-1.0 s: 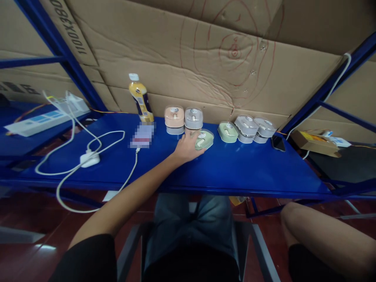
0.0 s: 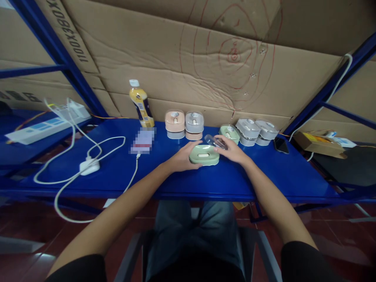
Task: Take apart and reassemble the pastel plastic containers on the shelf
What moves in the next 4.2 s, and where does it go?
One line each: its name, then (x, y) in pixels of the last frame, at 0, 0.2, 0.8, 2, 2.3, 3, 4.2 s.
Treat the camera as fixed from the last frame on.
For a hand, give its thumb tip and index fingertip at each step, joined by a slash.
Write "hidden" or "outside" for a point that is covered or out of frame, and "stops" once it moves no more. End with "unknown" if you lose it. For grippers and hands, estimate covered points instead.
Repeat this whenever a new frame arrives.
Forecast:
clear container lid with sticker: (216, 142) (220, 141) (220, 139) (206, 151) (207, 149) (214, 142) (212, 127)
green inner tray: (204, 153) (204, 151) (200, 149) (204, 154) (206, 153) (213, 144) (212, 128)
pale green container base: (204, 160) (205, 160) (205, 161) (205, 161) (206, 161) (213, 151) hidden
gray lidded container: (194, 121) (194, 121) (194, 121) (194, 121) (194, 121) (194, 121) (211, 141)
left hand: (201, 166)/(205, 143) (201, 163)/(205, 156) (200, 160)/(199, 140) (205, 167)/(202, 141) (203, 167)/(203, 142) (199, 142)/(201, 135) (200, 154)/(213, 139)
right hand: (212, 150)/(212, 138) (216, 147)/(216, 139) (215, 149)/(216, 132) (204, 167)/(199, 143) (206, 164)/(201, 142) (207, 152)/(224, 140) (222, 135)/(223, 132)

